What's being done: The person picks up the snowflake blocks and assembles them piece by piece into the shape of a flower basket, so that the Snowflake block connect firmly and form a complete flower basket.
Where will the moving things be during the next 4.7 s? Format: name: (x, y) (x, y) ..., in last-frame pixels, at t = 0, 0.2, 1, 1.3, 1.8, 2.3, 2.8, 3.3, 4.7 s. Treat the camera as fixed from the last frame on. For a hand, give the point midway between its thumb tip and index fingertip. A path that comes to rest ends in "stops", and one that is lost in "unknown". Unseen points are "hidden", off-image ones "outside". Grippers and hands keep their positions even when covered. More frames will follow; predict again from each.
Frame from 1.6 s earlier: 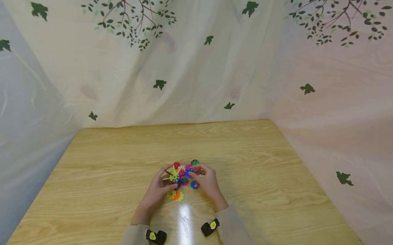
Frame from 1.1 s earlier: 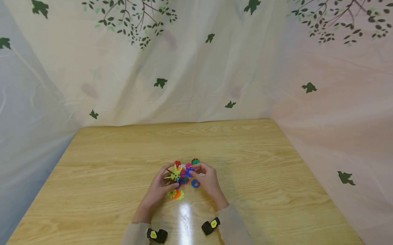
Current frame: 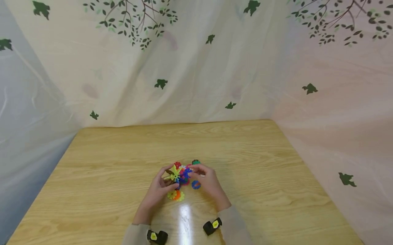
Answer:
dark blue snowflake block: (187, 172) (185, 171) (185, 173) (185, 175) (187, 180) stops
green snowflake block: (196, 163) (196, 163) (196, 165) (194, 166) (187, 169) (187, 171) stops
right hand: (191, 169) (199, 166) (197, 164) (196, 163) (189, 166) (188, 168) stops

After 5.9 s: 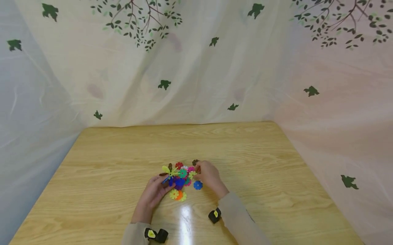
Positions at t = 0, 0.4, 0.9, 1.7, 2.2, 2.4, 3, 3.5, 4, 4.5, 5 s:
multicolored snowflake block assembly: (171, 174) (175, 175) (179, 178) (180, 181) (180, 176) (181, 173) (177, 173) (175, 172) (174, 172) (176, 174) (177, 176)
dark blue snowflake block: (180, 182) (183, 185) (185, 188) (187, 192) (185, 188) (184, 185) (177, 185) (173, 184) (172, 184) (173, 186) (172, 188)
green snowflake block: (182, 174) (186, 176) (189, 179) (190, 183) (191, 180) (191, 179) (186, 181) (183, 180) (181, 181) (182, 183) (182, 186)
yellow snowflake block: (192, 175) (189, 165) (185, 170) (187, 174) (189, 171) (190, 170) (188, 172) (186, 172) (185, 173) (186, 176) (188, 180)
yellow snowflake block: hidden hidden hidden hidden hidden hidden hidden hidden (208, 172) (209, 173) (197, 170)
left hand: (169, 177) (174, 178) (176, 181) (178, 184) (177, 175) (177, 173) (173, 168) (170, 167) (170, 167) (171, 168) (174, 171)
right hand: (195, 174) (191, 164) (188, 169) (189, 173) (191, 170) (193, 168) (190, 170) (193, 171) (210, 171) (211, 172) (200, 167)

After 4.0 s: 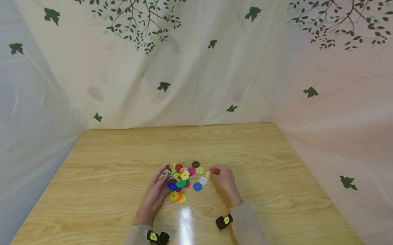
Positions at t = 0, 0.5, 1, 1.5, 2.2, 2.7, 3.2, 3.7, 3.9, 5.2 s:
multicolored snowflake block assembly: (174, 174) (176, 176) (177, 178) (179, 180) (178, 184) (178, 184) (178, 182) (178, 176) (178, 174) (176, 176)
dark blue snowflake block: (171, 186) (173, 188) (172, 190) (174, 191) (172, 194) (172, 193) (170, 192) (170, 187) (167, 180) (163, 180)
green snowflake block: (181, 183) (182, 185) (182, 188) (183, 191) (181, 194) (181, 194) (180, 193) (179, 188) (177, 186) (171, 188)
yellow snowflake block: (185, 175) (186, 178) (188, 182) (189, 184) (187, 187) (187, 187) (187, 186) (187, 183) (185, 181) (179, 186)
yellow snowflake block: (208, 174) (209, 175) (197, 171) (190, 174) (188, 177) (186, 177) (187, 176) (188, 173) (189, 173) (186, 178)
left hand: (169, 169) (171, 170) (174, 172) (175, 173) (176, 175) (177, 175) (175, 173) stops
right hand: (210, 172) (211, 174) (200, 169) (193, 171) (189, 175) (189, 176) (190, 174) (192, 171) (192, 171) (203, 180)

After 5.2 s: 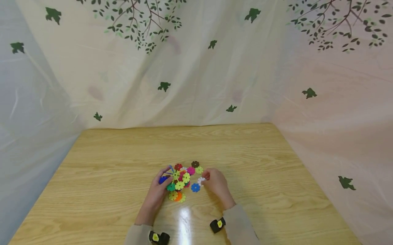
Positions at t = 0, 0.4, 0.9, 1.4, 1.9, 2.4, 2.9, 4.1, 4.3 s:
multicolored snowflake block assembly: (176, 176) (177, 177) (179, 179) (179, 180) (179, 181) (179, 181) (179, 176) (168, 169) (166, 169)
dark blue snowflake block: (163, 180) (164, 180) (165, 180) (166, 180) (167, 180) (166, 180) (167, 177) (157, 165) (154, 165)
green snowflake block: (171, 187) (171, 189) (172, 191) (173, 191) (173, 192) (172, 191) (173, 189) (157, 173) (155, 173)
yellow snowflake block: (179, 185) (180, 187) (181, 191) (180, 191) (180, 191) (179, 191) (179, 188) (166, 178) (163, 178)
yellow snowflake block: (186, 178) (187, 181) (189, 185) (188, 185) (188, 186) (187, 187) (188, 184) (174, 176) (172, 176)
white snowflake block: (201, 180) (196, 174) (191, 176) (190, 176) (189, 176) (188, 177) (189, 175) (179, 167) (176, 167)
left hand: (173, 172) (175, 173) (177, 175) (177, 174) (178, 175) (178, 174) (177, 172) (160, 169) (158, 168)
right hand: (203, 179) (199, 171) (193, 172) (192, 174) (192, 175) (191, 175) (192, 173) (194, 177) (194, 183)

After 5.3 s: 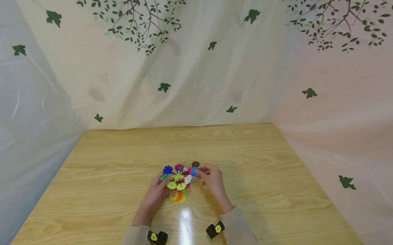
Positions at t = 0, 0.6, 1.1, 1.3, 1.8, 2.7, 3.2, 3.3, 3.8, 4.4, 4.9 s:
multicolored snowflake block assembly: (177, 177) (180, 178) (180, 180) (181, 180) (181, 182) (181, 182) (172, 180) (169, 179) (162, 179) (164, 181) (170, 184)
dark blue snowflake block: (168, 170) (170, 170) (172, 170) (172, 171) (172, 173) (171, 173) (162, 172) (159, 172) (150, 171) (153, 172) (161, 174)
green snowflake block: (165, 177) (167, 178) (169, 178) (169, 179) (169, 181) (168, 181) (159, 179) (156, 179) (147, 179) (149, 179) (157, 182)
yellow snowflake block: (172, 185) (174, 187) (174, 187) (175, 188) (174, 191) (174, 192) (166, 189) (163, 188) (155, 188) (156, 190) (162, 193)
yellow snowflake block: (181, 186) (183, 189) (184, 190) (184, 190) (182, 193) (183, 194) (174, 191) (171, 189) (163, 188) (165, 191) (170, 195)
white snowflake block: (188, 179) (190, 182) (191, 184) (191, 183) (190, 188) (190, 187) (181, 184) (178, 182) (170, 181) (172, 184) (178, 190)
light blue snowflake block: (195, 172) (193, 173) (193, 174) (192, 175) (191, 177) (190, 177) (183, 174) (180, 173) (171, 172) (174, 176) (181, 181)
left hand: (170, 172) (172, 173) (173, 173) (174, 173) (176, 177) (177, 175) (170, 172) (167, 171) (159, 171) (161, 172) (165, 178)
right hand: (196, 170) (195, 171) (194, 173) (194, 174) (194, 177) (193, 178) (191, 175) (191, 177) (183, 180) (184, 181) (186, 172)

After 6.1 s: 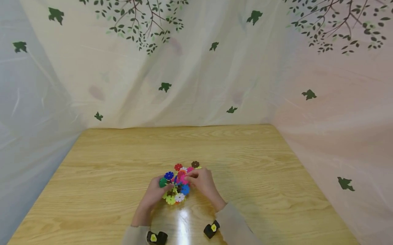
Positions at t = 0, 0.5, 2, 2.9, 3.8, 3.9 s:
multicolored snowflake block assembly: (175, 188) (175, 185) (161, 173) (167, 176) (174, 181) (174, 181)
dark blue snowflake block: (169, 176) (170, 172) (161, 161) (169, 164) (178, 169) (179, 169)
green snowflake block: (163, 182) (163, 178) (153, 164) (161, 166) (169, 170) (170, 170)
yellow snowflake block: (171, 200) (171, 196) (154, 183) (159, 185) (164, 189) (164, 189)
white snowflake block: (180, 197) (180, 194) (162, 183) (166, 187) (171, 193) (171, 193)
light blue snowflake block: (185, 190) (186, 187) (171, 180) (175, 184) (180, 191) (180, 192)
pink snowflake block: (183, 178) (183, 176) (174, 171) (179, 175) (186, 184) (186, 184)
left hand: (174, 182) (170, 176) (155, 169) (162, 171) (169, 175) (170, 175)
right hand: (185, 178) (185, 175) (193, 169) (191, 170) stops

